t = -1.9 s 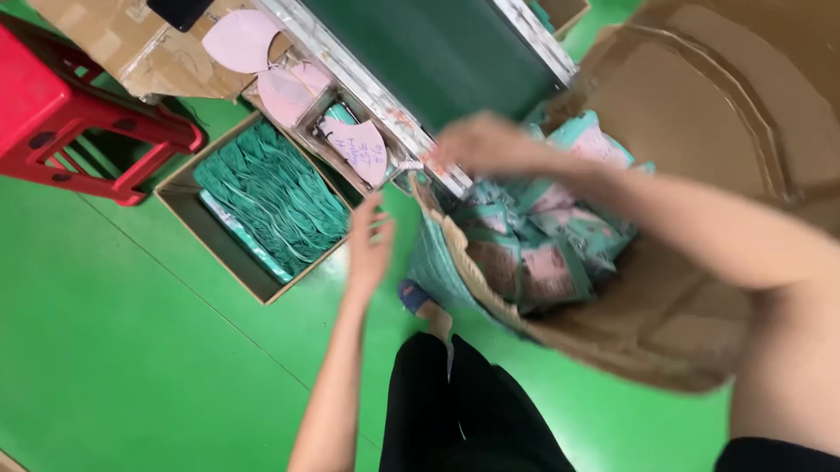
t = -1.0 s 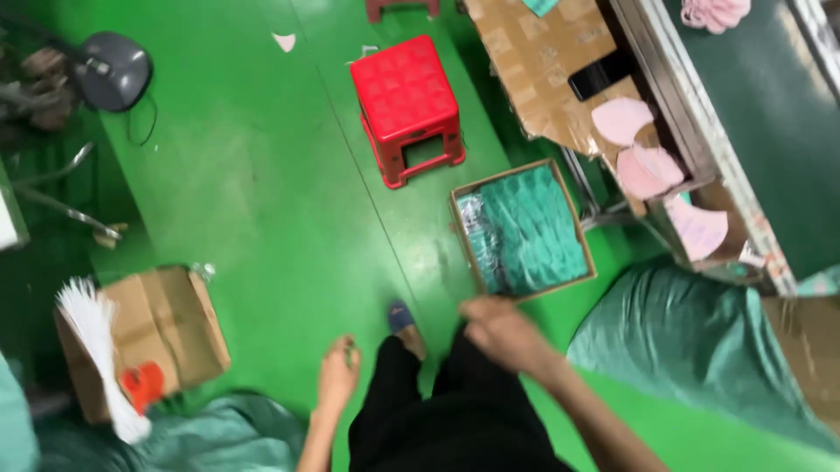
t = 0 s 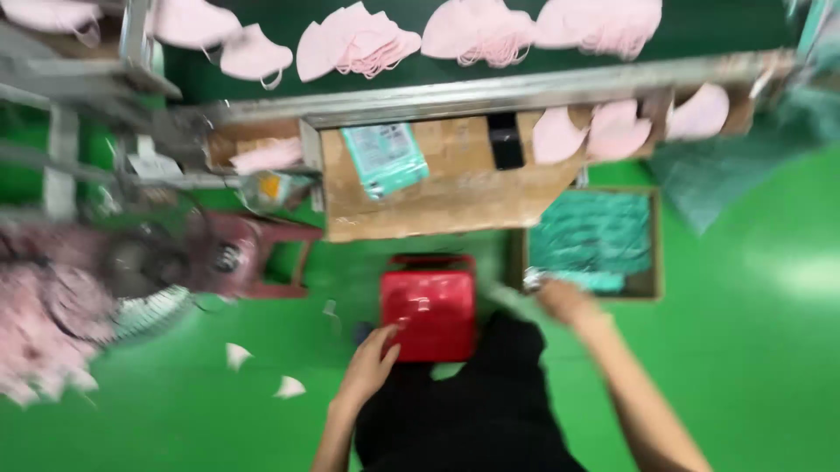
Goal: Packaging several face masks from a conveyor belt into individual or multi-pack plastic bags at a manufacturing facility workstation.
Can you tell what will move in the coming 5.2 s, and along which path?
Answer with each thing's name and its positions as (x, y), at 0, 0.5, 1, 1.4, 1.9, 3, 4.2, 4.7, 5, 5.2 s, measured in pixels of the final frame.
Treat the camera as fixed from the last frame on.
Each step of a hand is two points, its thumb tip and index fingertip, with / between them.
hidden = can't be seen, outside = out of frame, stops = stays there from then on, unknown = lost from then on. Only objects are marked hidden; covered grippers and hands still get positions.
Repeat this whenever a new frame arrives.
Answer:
stack of pink masks: (600, 24) (578, 32) (605, 58) (625, 77) (486, 178) (483, 192) (440, 214) (450, 184) (463, 202) (471, 213)
teal plastic mask bag: (386, 159) (386, 159) (386, 159) (386, 159) (386, 159) (386, 159) (427, 170) (447, 185) (476, 223) (471, 214)
left hand: (397, 346)/(393, 326) (419, 230)/(420, 217) (460, 210)/(468, 197) (510, 160)/(527, 136) (469, 186)/(472, 177) (468, 209)/(453, 177) (417, 199)/(415, 188) (462, 239)/(465, 252) (467, 226)/(467, 208) (454, 209)/(454, 201)
right hand: (545, 303)/(549, 304) (570, 57)/(570, 46) (611, 66)/(642, 31) (622, 82)/(631, 76) (524, 189)/(556, 153) (498, 201)/(504, 187) (446, 200)/(459, 186) (471, 214)/(465, 212) (484, 231)/(491, 217) (503, 215)/(508, 201)

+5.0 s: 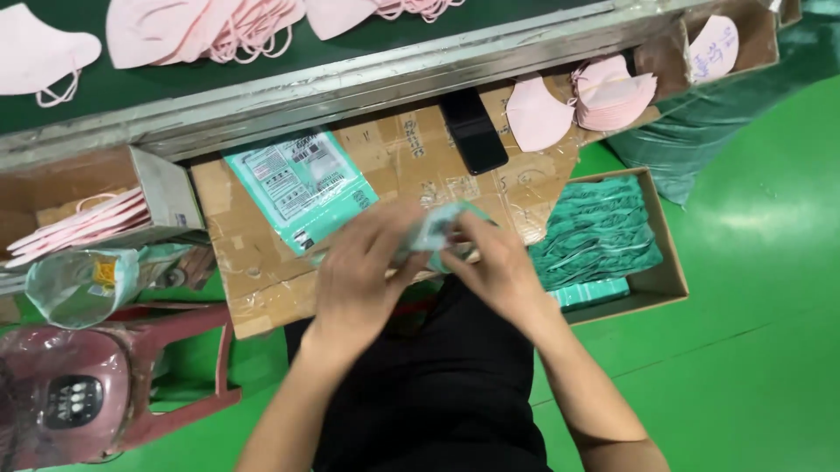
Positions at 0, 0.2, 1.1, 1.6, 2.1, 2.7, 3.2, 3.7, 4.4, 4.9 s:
stack of pink masks: (400, 207) (422, 225) (446, 186) hidden hidden hidden hidden hidden hidden hidden
stack of pink masks: (374, 10) (374, 10) (374, 10) outside outside (391, 143) (394, 122) (293, 138) (277, 141) (292, 155)
teal plastic mask bag: (427, 233) (419, 222) (447, 145) outside outside hidden hidden hidden hidden hidden
teal plastic mask bag: (301, 187) (301, 187) (301, 187) (301, 187) (301, 187) (301, 187) (301, 187) (251, 105) (291, 127) (353, 159)
left hand: (420, 249)/(411, 216) (387, 223)/(384, 208) (435, 159)/(431, 147) outside (440, 150)/(414, 55) (424, 191)/(380, 134) (333, 169)/(328, 148) (298, 146)/(298, 137) (334, 174)/(324, 160) (423, 270)/(425, 249)
right hand: (445, 247)/(453, 220) (475, 213)/(481, 186) (463, 171)/(466, 164) outside (456, 148)/(445, 118) (416, 214)/(447, 119) (437, 133)/(431, 120) (370, 144)/(363, 141) (375, 144)/(393, 119) (403, 177)/(400, 164)

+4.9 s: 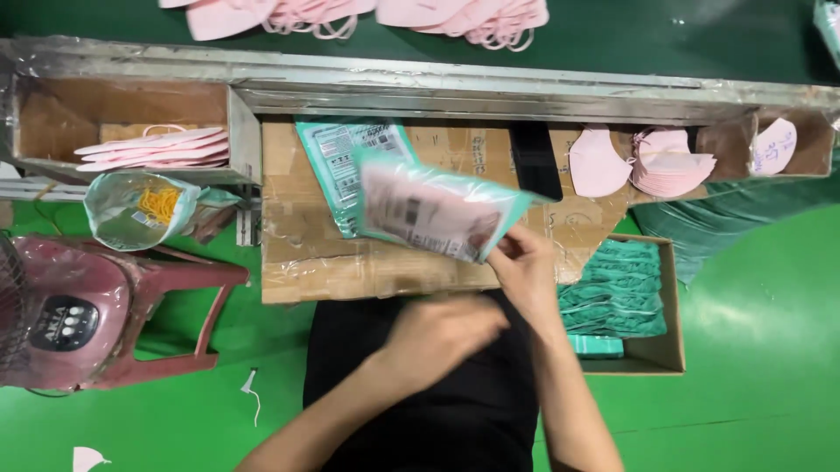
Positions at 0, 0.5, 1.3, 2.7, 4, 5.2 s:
stack of pink masks: (430, 214) (366, 241) (430, 224) hidden hidden hidden
stack of pink masks: (466, 16) (466, 16) (466, 16) (562, 146) (434, 217) (426, 204)
teal plastic mask bag: (440, 210) (395, 227) (439, 226) (743, 10) hidden hidden
teal plastic mask bag: (348, 164) (348, 164) (348, 164) (348, 164) (374, 162) (429, 207)
left hand: (492, 332)/(498, 312) (327, 219)/(328, 206) (397, 203)/(402, 207) (553, 182)/(579, 154) (398, 209)/(403, 192) (495, 320)/(497, 303)
right hand: (478, 235)/(477, 223) (469, 208)/(471, 186) (487, 202)/(495, 207) (553, 194)/(582, 135) (448, 198)/(440, 191) (462, 226)/(468, 220)

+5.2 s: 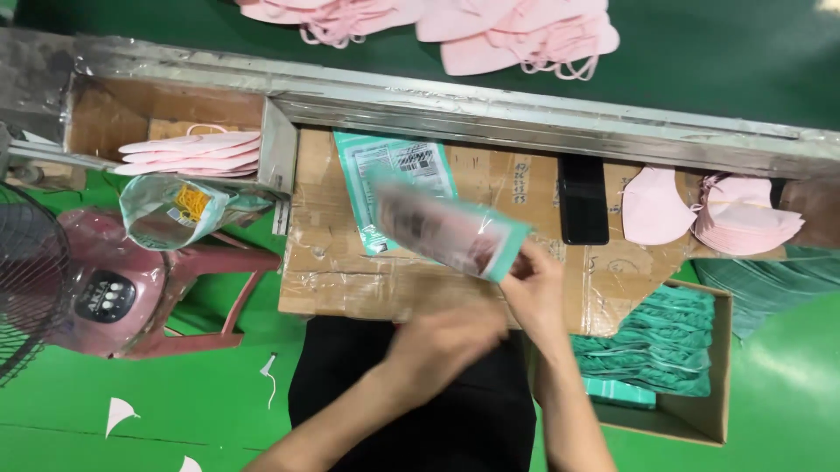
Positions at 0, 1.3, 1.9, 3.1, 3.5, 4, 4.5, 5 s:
stack of pink masks: (444, 231) (465, 295) (465, 287) hidden hidden hidden hidden hidden
stack of pink masks: (328, 16) (328, 16) (328, 16) (493, 251) (486, 248) (481, 257) (467, 239) (459, 259)
teal plastic mask bag: (449, 231) (477, 286) (451, 279) (793, 30) (793, 30) (793, 30) (793, 30) hidden
teal plastic mask bag: (391, 177) (391, 177) (391, 177) (391, 177) (391, 177) (391, 177) (391, 177) (431, 207)
left hand: (500, 374)/(506, 354) (453, 262)/(450, 255) (471, 266)/(465, 256) (475, 284)/(452, 191) (475, 295)/(456, 208) (472, 273)/(451, 213) (413, 223)/(420, 209) (439, 250)/(444, 235)
right hand: (484, 253)/(493, 246) (496, 269)/(497, 268) (484, 275)/(490, 265) (487, 267)/(527, 207) (479, 284)/(533, 203) (472, 280)/(493, 234) (494, 226)/(489, 213) (475, 244)/(488, 241)

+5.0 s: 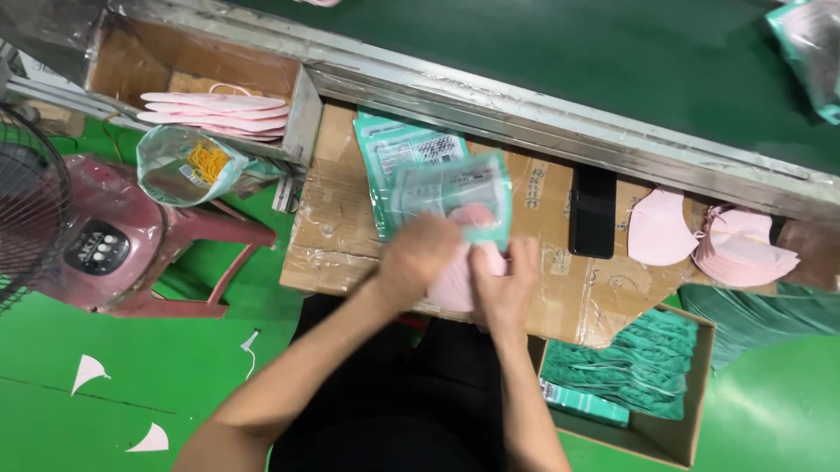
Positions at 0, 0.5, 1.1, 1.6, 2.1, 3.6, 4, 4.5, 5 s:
stack of pink masks: (465, 262) (486, 241) (449, 235) (488, 293) (489, 301) hidden hidden hidden hidden
stack of pink masks: hidden (439, 5) (439, 5) (439, 5) (439, 5) (505, 268) (556, 246) (470, 258) (496, 266)
teal plastic mask bag: (449, 203) (448, 189) (462, 240) (499, 279) (493, 290) outside stops
teal plastic mask bag: (413, 148) (413, 148) (413, 148) (413, 148) (413, 148) (413, 148) (413, 148) (436, 182) (514, 194)
left hand: (448, 248)/(455, 234) (462, 251)/(458, 235) (486, 288)/(494, 254) (444, 247)/(446, 241) (485, 280)/(480, 269) (491, 294)/(485, 217) (445, 235)/(452, 217) (441, 236)/(448, 224) (446, 247)/(433, 213)
right hand: (482, 249)/(495, 248) (510, 234)/(527, 222) (507, 277)/(516, 261) (569, 258)/(570, 248) (530, 277)/(524, 271) (474, 292)/(537, 229) (567, 250)/(572, 232) (489, 243)/(482, 235) (522, 246)/(533, 227)

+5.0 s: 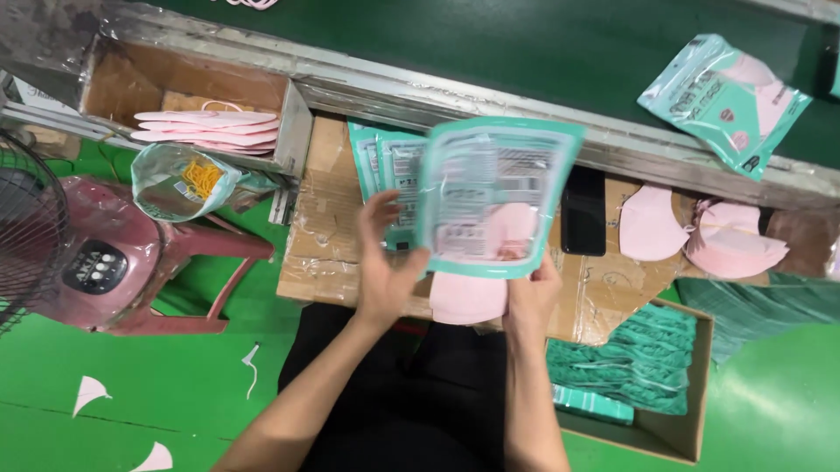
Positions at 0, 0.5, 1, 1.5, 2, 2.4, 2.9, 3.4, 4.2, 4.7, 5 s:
stack of pink masks: (483, 269) (462, 214) (463, 253) (463, 302) (467, 290) (574, 209) hidden hidden hidden hidden hidden
stack of pink masks: hidden outside outside outside outside outside (530, 112) (507, 269) (507, 266) (498, 264) (530, 261)
teal plastic mask bag: (496, 197) (455, 201) (475, 259) (480, 291) (485, 281) (592, 214) (728, 105) stops
left hand: (434, 251)/(420, 218) (459, 263)/(452, 241) (473, 263)/(475, 242) (447, 254)/(447, 247) (473, 259)/(470, 244) (554, 176)/(552, 136) (550, 157)/(560, 125) (475, 279)/(464, 209) (490, 297)/(473, 212) (484, 287)/(476, 228) (460, 263)/(460, 230)
right hand: (509, 248)/(519, 230) (478, 269)/(467, 258) (497, 262)/(510, 247) (542, 258)/(541, 255) (503, 263)/(509, 251) (630, 203)/(647, 196) (571, 204)/(630, 146) (512, 277)/(519, 264) (499, 283)/(561, 228) (504, 292)/(524, 247) (548, 276)/(555, 254)

